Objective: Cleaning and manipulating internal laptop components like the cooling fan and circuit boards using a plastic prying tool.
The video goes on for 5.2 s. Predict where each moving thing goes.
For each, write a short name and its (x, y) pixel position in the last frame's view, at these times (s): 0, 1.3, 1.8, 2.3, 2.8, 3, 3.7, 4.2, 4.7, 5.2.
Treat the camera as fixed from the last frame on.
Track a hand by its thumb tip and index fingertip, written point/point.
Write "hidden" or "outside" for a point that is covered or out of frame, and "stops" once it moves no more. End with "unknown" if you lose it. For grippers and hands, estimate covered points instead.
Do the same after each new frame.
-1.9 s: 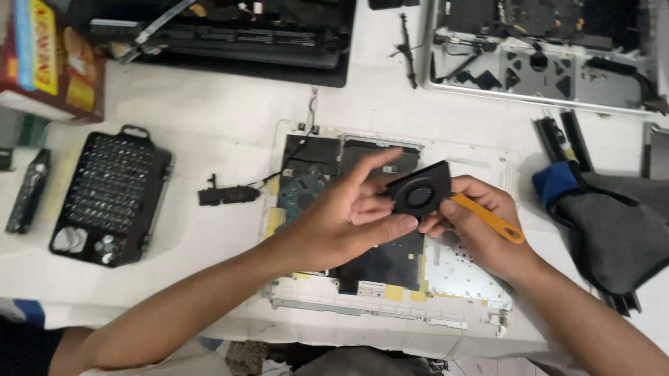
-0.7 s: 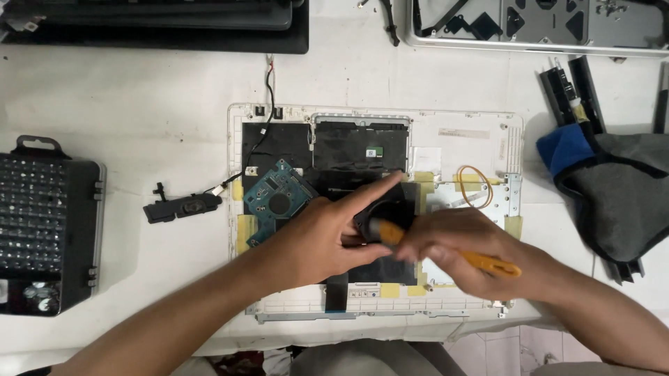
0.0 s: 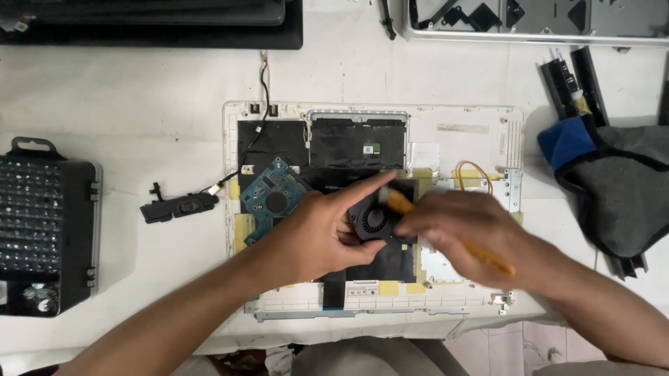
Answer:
black laptop cooling fan: (374, 217) (373, 225) (377, 219) (380, 219) (380, 214) (380, 214) (382, 214) (383, 214) (400, 222) (411, 238)
orange-handled cleaning brush: (450, 232) (434, 264) (447, 246) (460, 233) (462, 230) (451, 248) (449, 255) (448, 253) (475, 216) (464, 223)
left hand: (379, 255)/(395, 169) (379, 267)/(400, 188) (382, 264)/(398, 174) (385, 254)/(401, 170) (384, 250)/(397, 171) (385, 252)/(403, 173) (381, 251)/(406, 176) (381, 245)/(408, 178) (362, 232)/(400, 204) (401, 262)/(422, 207)
right hand: (426, 231)/(402, 231) (404, 283)/(387, 268) (412, 247)/(406, 250) (425, 228)/(409, 227) (425, 224)/(406, 224) (420, 243)/(402, 248) (407, 253)/(391, 254) (409, 250)/(389, 254) (429, 225)/(431, 199) (422, 222)/(419, 202)

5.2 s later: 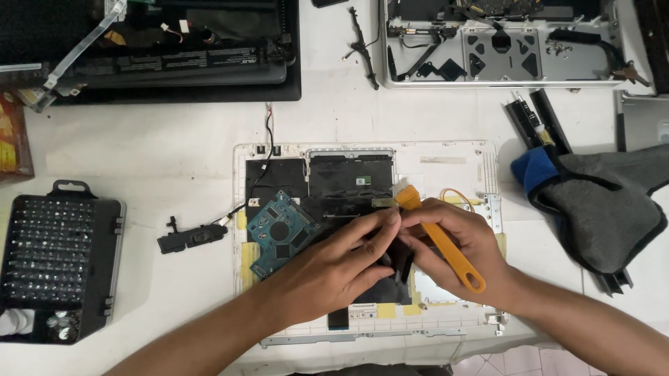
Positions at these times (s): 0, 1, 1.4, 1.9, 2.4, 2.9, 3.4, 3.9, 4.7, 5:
black laptop cooling fan: (395, 254) (372, 232) (370, 224) (369, 229) (369, 228) (371, 230) (373, 233) (373, 236) (372, 232) (369, 227)
orange-handled cleaning brush: (440, 239) (480, 205) (469, 217) (464, 218) (464, 216) (465, 218) (463, 235) (458, 214) (464, 218) (464, 219)
left hand: (389, 278)/(399, 224) (377, 249)/(383, 214) (372, 240)/(379, 200) (371, 244)/(382, 201) (372, 241)/(380, 200) (374, 243)/(382, 200) (377, 249)/(382, 203) (377, 250)/(385, 206) (375, 247)/(382, 207) (374, 242)/(376, 201)
right hand: (405, 240)/(400, 222) (460, 199)/(435, 182) (438, 215)/(421, 233) (436, 222)/(413, 238) (436, 217)/(412, 231) (437, 217)/(410, 212) (433, 233)/(409, 224) (432, 218)/(406, 221) (436, 222)/(414, 238) (436, 221)/(411, 235)

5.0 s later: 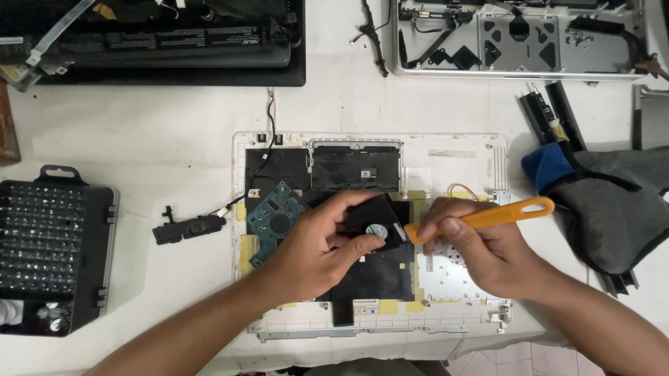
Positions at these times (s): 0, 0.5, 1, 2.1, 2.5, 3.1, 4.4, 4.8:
black laptop cooling fan: (375, 225) (381, 236) (378, 233) outside outside (446, 11) stops
orange-handled cleaning brush: (477, 219) (476, 227) (480, 227) (451, 252) (455, 254) (444, 251) (443, 236) (442, 236)
small green circuit board with ribbon cable: (75, 13) (75, 13) (75, 13) (75, 13) (75, 13) (75, 13) outside outside
left hand: (380, 241)/(383, 197) (385, 252)/(395, 208) (382, 250)/(389, 204) outside outside (455, 53)/(450, 24) outside outside
right hand: (448, 221)/(419, 234) (445, 227)/(420, 234) (449, 227)/(425, 248) (430, 269)/(442, 277) (436, 270)/(457, 278) (424, 265)/(422, 276) (421, 249)/(408, 260) (418, 249)/(404, 262)

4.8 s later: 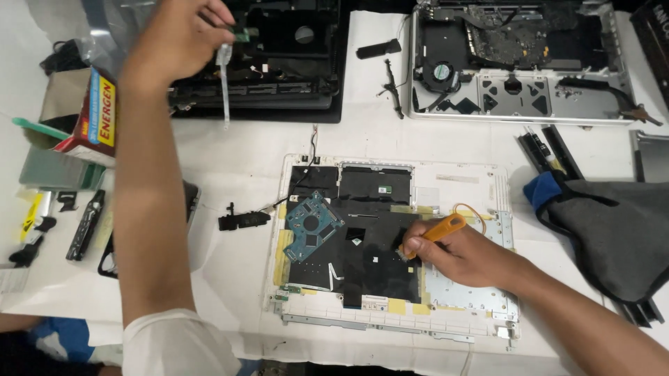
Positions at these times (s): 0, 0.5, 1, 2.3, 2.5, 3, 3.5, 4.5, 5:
orange-handled cleaning brush: (433, 234) (467, 204) (439, 219) (447, 205) (444, 223) (440, 207) (456, 205) (444, 220) (446, 240)
small green circuit board with ribbon cable: (240, 34) (380, 236) (388, 235) (386, 219) (384, 228) (388, 228) (396, 238) (385, 218) (378, 221)
left hand: (230, 33)/(232, 23) (369, 232)/(375, 213) (377, 234)/(382, 215) (362, 218)/(373, 209) (371, 233)/(375, 212) (371, 231)/(378, 215) (374, 244)/(393, 233) (373, 238)/(382, 220) (376, 241)/(381, 225)
right hand: (410, 240)/(403, 257) (438, 203)/(424, 198) (401, 234)/(403, 223) (416, 225)/(416, 217) (408, 242)/(414, 234) (412, 225)/(416, 218) (417, 234)/(430, 218) (419, 228)/(422, 214) (426, 259)/(419, 242)

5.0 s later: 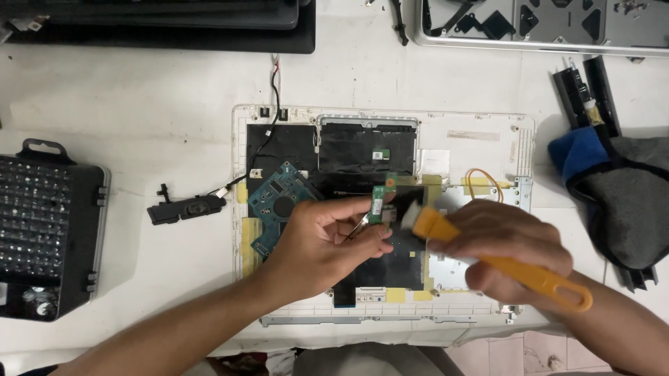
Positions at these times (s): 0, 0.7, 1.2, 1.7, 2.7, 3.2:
orange-handled cleaning brush: (498, 257) (465, 254) (459, 259) (471, 244) (481, 232) (482, 227)
small green circuit board with ribbon cable: (383, 204) (387, 219) (391, 216) stops
left hand: (386, 240)/(387, 209) (383, 256)/(405, 248) (387, 258)/(410, 227) (389, 260)/(400, 185) (390, 254)/(400, 184) (390, 252)/(401, 185)
right hand: (471, 286)/(452, 251) (425, 265)/(421, 250) (420, 283)/(414, 263) (434, 253)/(423, 247) (443, 243)/(437, 227) (444, 232)/(435, 223)

